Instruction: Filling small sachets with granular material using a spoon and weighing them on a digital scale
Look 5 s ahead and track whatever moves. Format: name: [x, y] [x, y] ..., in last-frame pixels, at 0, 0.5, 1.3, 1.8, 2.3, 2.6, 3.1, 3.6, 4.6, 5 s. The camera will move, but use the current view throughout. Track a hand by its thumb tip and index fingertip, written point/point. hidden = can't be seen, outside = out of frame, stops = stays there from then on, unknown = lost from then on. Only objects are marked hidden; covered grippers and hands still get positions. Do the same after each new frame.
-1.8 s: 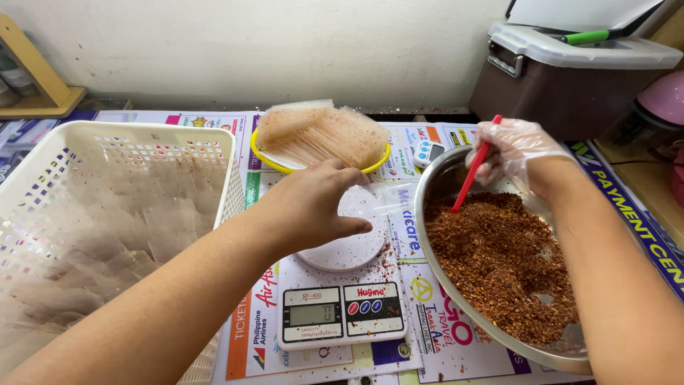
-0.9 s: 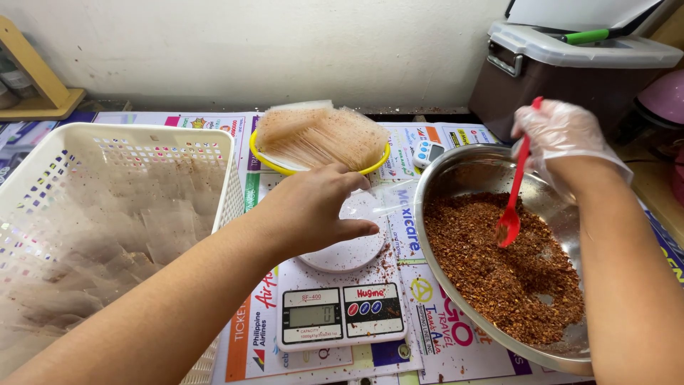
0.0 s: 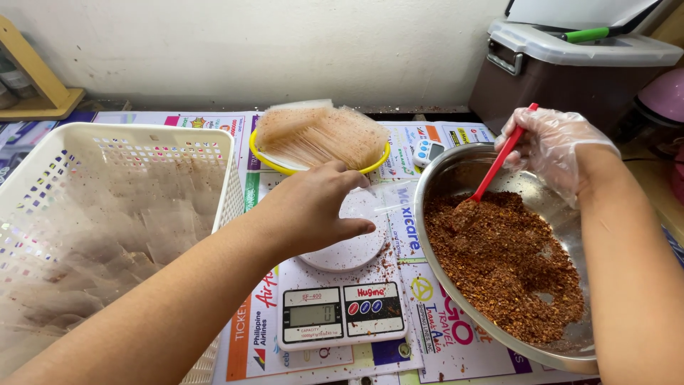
red plastic spoon: [499, 160] [514, 152] [467, 138] [482, 105] [498, 104] [488, 113] [474, 136] [460, 142] [420, 151] [528, 136]
small clear plastic sachet: [385, 202] [389, 200] [386, 192] [372, 176] [349, 212] [349, 218] [347, 219] [347, 219] [342, 214] [335, 201]
left hand: [372, 230]/[364, 189] [381, 230]/[368, 192] [385, 226]/[363, 188] [363, 220]/[359, 182] [324, 225]/[316, 209] [328, 230]/[320, 202] [326, 213]/[328, 190] [308, 200]/[324, 183] [324, 211]/[347, 184] [341, 181]/[333, 189]
right hand: [514, 113]/[510, 130] [541, 104]/[531, 118] [508, 96]/[499, 103] [576, 58]/[553, 74] [571, 69]/[543, 80] [551, 78]/[529, 87] [519, 89]/[510, 93] [497, 99]/[489, 105] [466, 106]/[451, 113] [585, 70]/[562, 79]

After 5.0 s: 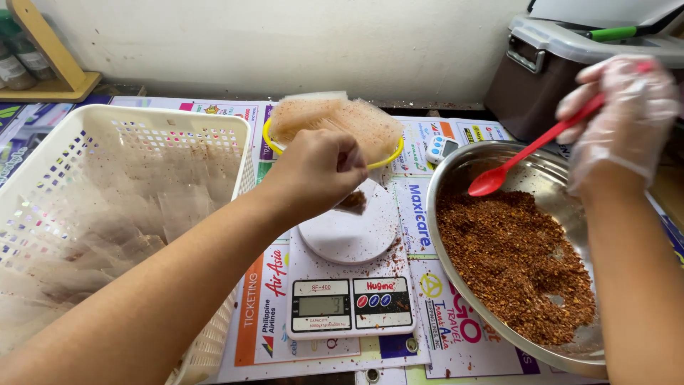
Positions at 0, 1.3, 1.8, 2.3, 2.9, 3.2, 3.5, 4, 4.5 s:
red plastic spoon: [550, 134] [463, 157] stops
small clear plastic sachet: [351, 192] [353, 196] [353, 203] [353, 194] [356, 196] [366, 172] [358, 183] [152, 125] [33, 183]
left hand: [357, 173]/[350, 181] [345, 199]/[333, 196] [349, 201]/[337, 193] [355, 187]/[337, 188] [355, 192]/[339, 191] [364, 163]/[351, 167] [360, 180]/[350, 179] [146, 117]/[145, 107] outside/[7, 160]
right hand: [616, 67]/[590, 75] [447, 144]/[452, 145] [447, 146]/[452, 146] [448, 145]/[454, 146] [447, 145]/[453, 144] [446, 144]/[450, 142] [448, 146]/[455, 145] [448, 148]/[455, 151] [450, 150]/[454, 151]

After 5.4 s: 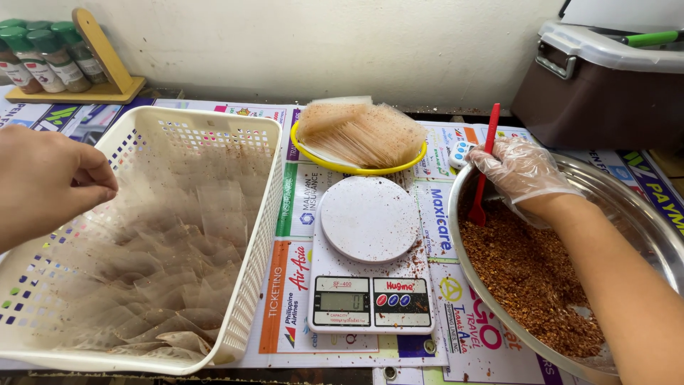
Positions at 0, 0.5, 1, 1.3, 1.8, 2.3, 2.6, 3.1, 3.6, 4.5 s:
small clear plastic sachet: [115, 212] [123, 213] [128, 222] hidden hidden hidden hidden hidden hidden hidden
small clear plastic sachet: hidden hidden hidden hidden hidden hidden hidden hidden [374, 144] [394, 105]
left hand: [111, 189]/[109, 194] [126, 208]/[114, 204] [127, 210]/[120, 210] [129, 158]/[139, 146] [199, 196]/[175, 152] [367, 151]/[369, 145] [360, 162]/[361, 155] [358, 149]/[361, 153] [361, 149]/[366, 155] [389, 121]/[391, 116]

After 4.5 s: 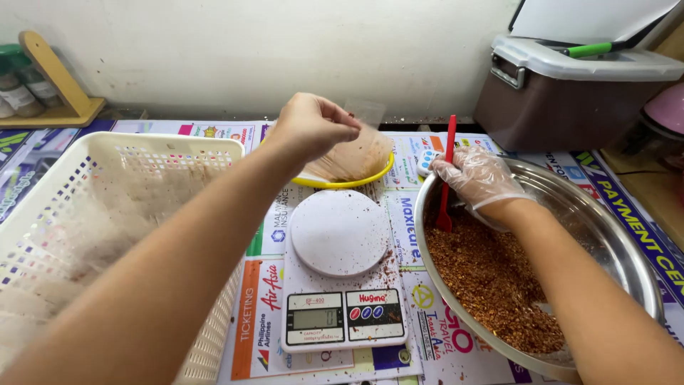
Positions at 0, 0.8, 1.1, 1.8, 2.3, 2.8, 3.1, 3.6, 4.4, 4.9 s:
red plastic spoon: [447, 172] [483, 155] [518, 160] [527, 157] [524, 123] [478, 127] [438, 151] [425, 160] [443, 141] [506, 117]
small clear plastic sachet: [361, 120] [348, 216] [347, 216] [360, 198] [362, 198] [362, 197] [358, 203] [364, 193] [360, 183] [364, 178]
left hand: [357, 135]/[359, 130] [340, 199]/[352, 200] [331, 199]/[352, 193] [361, 192]/[355, 196] [360, 190]/[349, 201] [361, 191]/[356, 199] [360, 190]/[361, 192] [379, 221]/[371, 178] [357, 208]/[355, 174] [360, 208]/[350, 179]
right hand: [434, 156]/[440, 157] [497, 117]/[477, 127] [521, 121]/[503, 118] [549, 97]/[523, 113] [593, 80]/[557, 88] [553, 81]/[519, 104] [500, 98]/[476, 121] [482, 122]/[462, 131] [503, 107]/[480, 120] [573, 81]/[555, 91]

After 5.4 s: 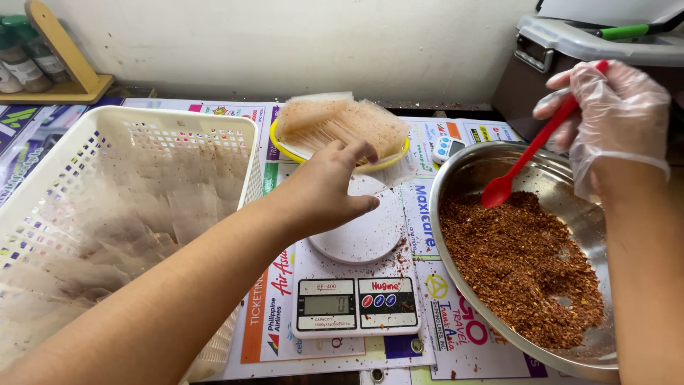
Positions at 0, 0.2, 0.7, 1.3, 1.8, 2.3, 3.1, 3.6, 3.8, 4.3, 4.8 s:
red plastic spoon: [543, 135] [503, 146] [506, 140] [477, 191] [521, 157] [539, 135] [549, 127] [542, 126] [549, 114] [567, 120] [532, 128]
small clear plastic sachet: [378, 178] [382, 191] [382, 194] [410, 207] [415, 207] [429, 198] [481, 170] [474, 173] [461, 167] [399, 180] [369, 207]
left hand: [374, 205]/[374, 164] [371, 210]/[373, 169] [363, 224]/[369, 179] [390, 235]/[386, 194] [393, 235]/[388, 197] [410, 231]/[397, 198] [467, 204]/[427, 193] [455, 204]/[431, 186] [442, 203]/[434, 168] [378, 207]/[382, 193] [346, 220]/[339, 202]
right hand: [577, 65]/[557, 85] [545, 82]/[520, 102] [552, 84]/[532, 107] [475, 149]/[465, 170] [551, 97]/[540, 119] [587, 86]/[575, 90] [606, 82]/[591, 88] [606, 76]/[588, 86] [645, 50]/[615, 81] [666, 42]/[630, 76] [609, 68]/[581, 90]

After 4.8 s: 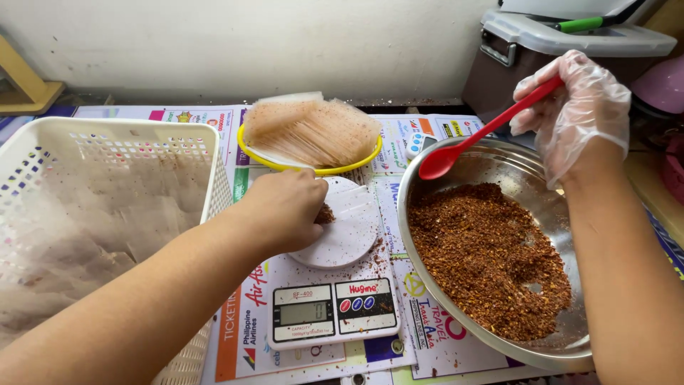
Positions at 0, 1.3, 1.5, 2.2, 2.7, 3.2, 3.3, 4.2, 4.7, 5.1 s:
red plastic spoon: [497, 122] [440, 138] [419, 149] [385, 151] [426, 119] [463, 104] [483, 99] [542, 128] [521, 93] [414, 153]
small clear plastic sachet: [342, 209] [342, 214] [339, 212] [333, 189] [344, 165] [348, 170] [345, 175] [331, 213] stops
left hand: [319, 224]/[311, 205] [301, 201]/[316, 188] [313, 240]/[312, 201] [306, 213]/[315, 195] [333, 193]/[320, 177] [350, 202]/[347, 159] [339, 204]/[330, 182] [286, 187]/[306, 181] [285, 185]/[301, 180] [295, 220]/[302, 199]
right hand: [565, 60]/[541, 82] [486, 90]/[478, 101] [464, 99]/[455, 113] [436, 113]/[422, 123] [497, 84]/[475, 84] [530, 70]/[508, 70] [548, 65]/[529, 63] [585, 48]/[551, 50] [588, 48]/[573, 39] [450, 107]/[440, 108]

